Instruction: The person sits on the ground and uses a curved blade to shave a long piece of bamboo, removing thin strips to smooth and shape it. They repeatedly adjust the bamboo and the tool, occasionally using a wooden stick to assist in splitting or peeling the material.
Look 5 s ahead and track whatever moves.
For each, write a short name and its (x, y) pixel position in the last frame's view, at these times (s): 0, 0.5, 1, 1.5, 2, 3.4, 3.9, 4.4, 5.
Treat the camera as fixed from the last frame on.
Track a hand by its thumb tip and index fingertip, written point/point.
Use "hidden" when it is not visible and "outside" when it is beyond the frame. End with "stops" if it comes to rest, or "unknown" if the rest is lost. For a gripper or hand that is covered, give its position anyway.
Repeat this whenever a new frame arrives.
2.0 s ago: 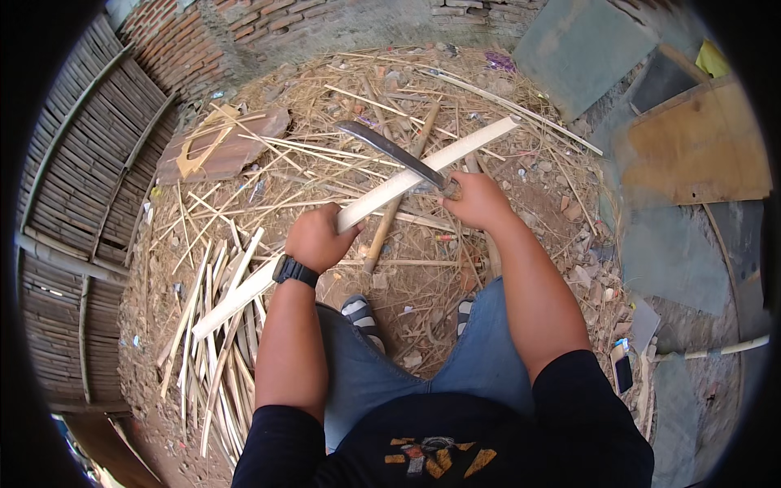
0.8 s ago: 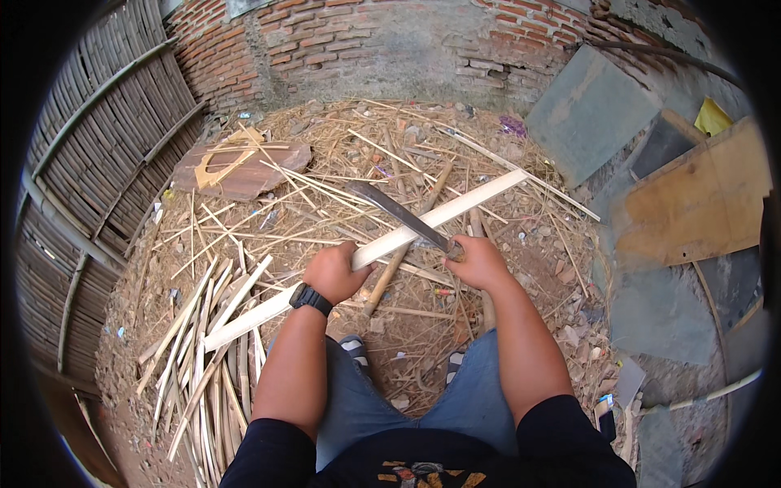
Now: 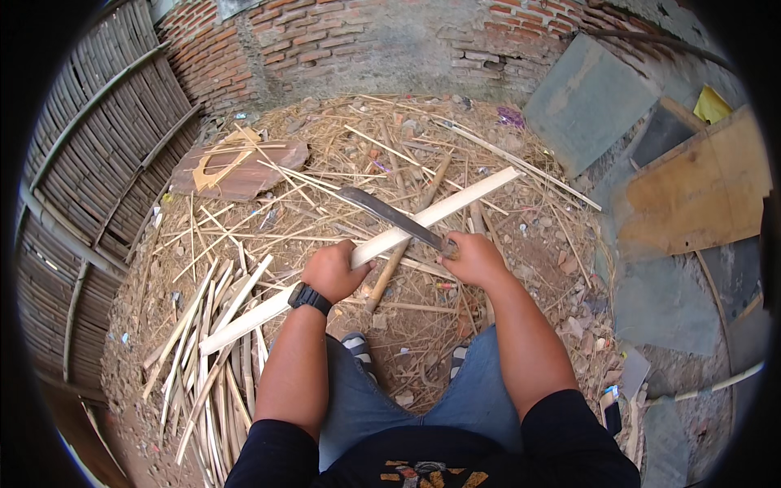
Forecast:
curved machete: (402, 221) (390, 231) (387, 236) (383, 232) (387, 224) (414, 203) (411, 209) (407, 215) (399, 219)

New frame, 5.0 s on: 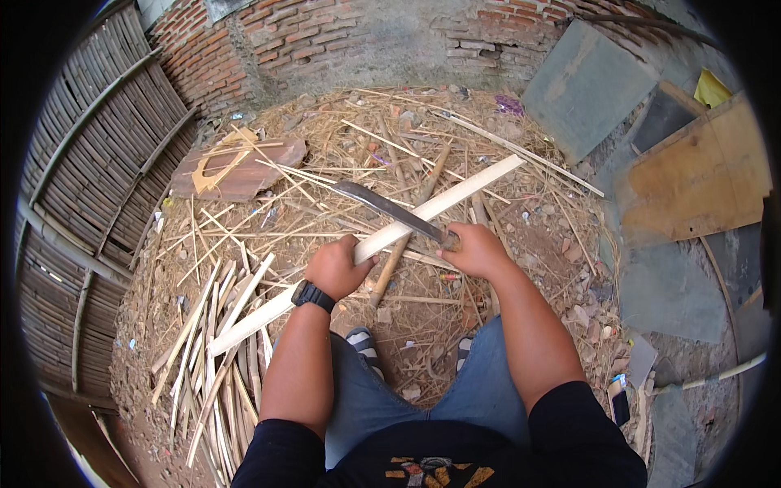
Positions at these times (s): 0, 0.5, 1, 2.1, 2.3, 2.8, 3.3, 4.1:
curved machete: (398, 212) (396, 218) (389, 228) (404, 198) (420, 187) (424, 183) (407, 200) (396, 213)
right hand: (442, 253)/(448, 237) (440, 257)/(447, 239) (434, 266)/(439, 245) (446, 247)/(453, 230) (453, 240)/(460, 225) (455, 237)/(464, 218) (446, 246)/(452, 231) (439, 254)/(446, 239)

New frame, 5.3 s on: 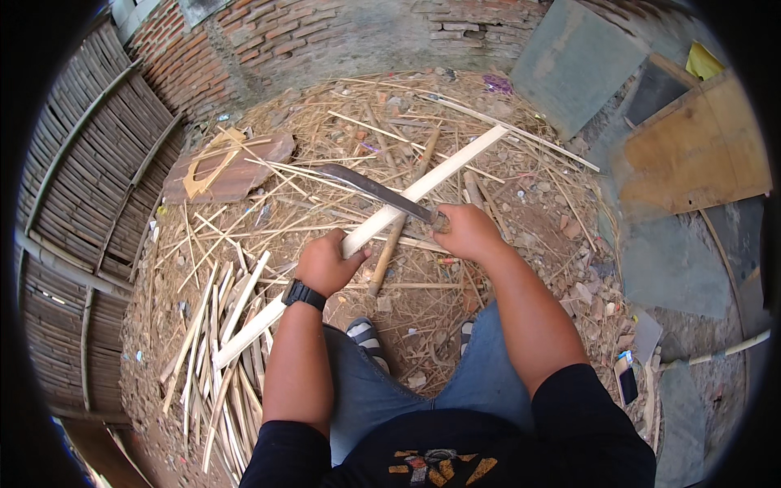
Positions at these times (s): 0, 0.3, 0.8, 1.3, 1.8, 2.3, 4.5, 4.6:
long pale bamboo slat: (360, 237) (359, 227) (359, 220) (357, 219) (356, 221) (357, 224) (361, 237) (361, 237)
curved machete: (386, 194) (416, 160) (426, 156) (414, 163) (393, 184) (413, 167) (388, 199) (388, 199)
left hand: (368, 252)/(345, 248) (362, 244)/(342, 242) (359, 240)/(338, 240) (357, 240)/(337, 239) (358, 239)/(337, 240) (359, 242)/(339, 242) (369, 252)/(347, 246) (369, 252)/(347, 246)
right hand: (435, 235)/(440, 220) (449, 216)/(455, 197) (454, 210)/(463, 196) (450, 217)/(459, 203) (440, 228)/(447, 209) (448, 221)/(458, 204) (434, 239)/(438, 223) (434, 239)/(438, 223)

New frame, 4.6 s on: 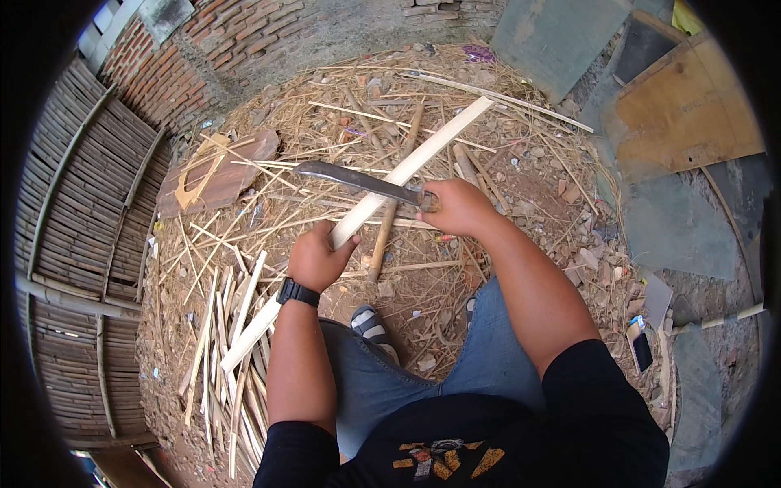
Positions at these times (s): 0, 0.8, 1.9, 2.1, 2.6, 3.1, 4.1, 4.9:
long pale bamboo slat: (348, 226) (354, 234) (341, 211) (344, 210) (342, 207) (345, 211) (341, 214) (348, 223)
curved machete: (370, 183) (356, 213) (409, 128) (366, 176) (414, 122) (411, 127) (378, 162) (361, 190)
left hand: (358, 240)/(335, 237) (364, 248)/(340, 238) (344, 228)/(325, 230) (346, 228)/(327, 229) (345, 228)/(326, 228) (348, 229)/(328, 229) (346, 231)/(325, 233) (358, 236)/(336, 237)
right hand: (423, 219)/(425, 201) (411, 236)/(408, 212) (444, 189)/(455, 173) (424, 213)/(433, 193) (440, 184)/(455, 169) (441, 185)/(456, 169) (423, 208)/(433, 186) (415, 225)/(423, 208)

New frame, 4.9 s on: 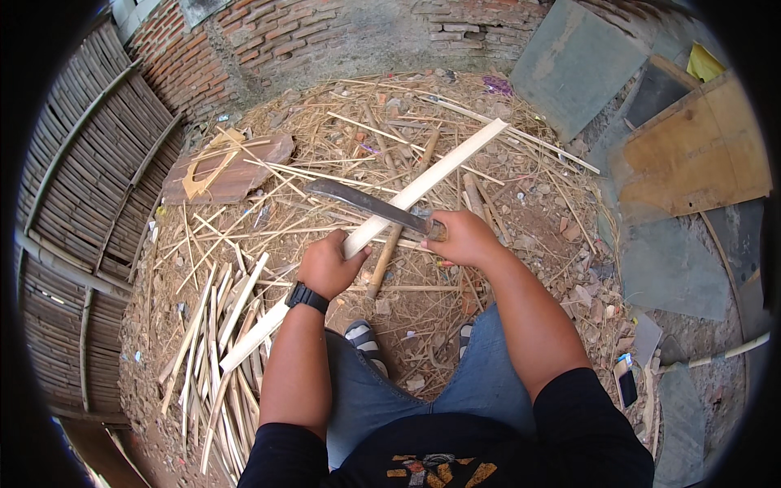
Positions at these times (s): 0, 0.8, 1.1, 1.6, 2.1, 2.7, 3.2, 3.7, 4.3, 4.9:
curved machete: (377, 206) (373, 217) (372, 218) (369, 226) (370, 229) (369, 226) (368, 221) (365, 226) (373, 212) (385, 198)

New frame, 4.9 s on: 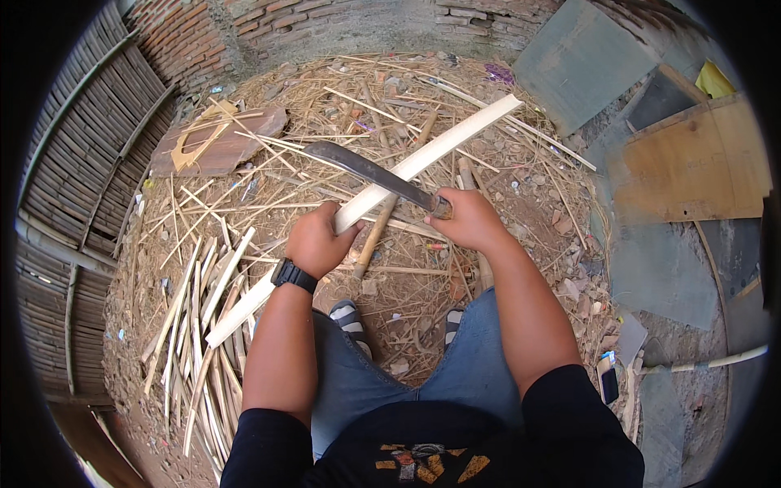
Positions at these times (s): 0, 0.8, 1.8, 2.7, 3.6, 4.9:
curved machete: (379, 176) (369, 192) (370, 193) (370, 197) (404, 158) (392, 163)
right hand: (430, 220)/(434, 207) (423, 229)/(426, 210) (423, 229)/(427, 209) (423, 234)/(427, 213) (438, 211)/(448, 197) (436, 213)/(443, 198)

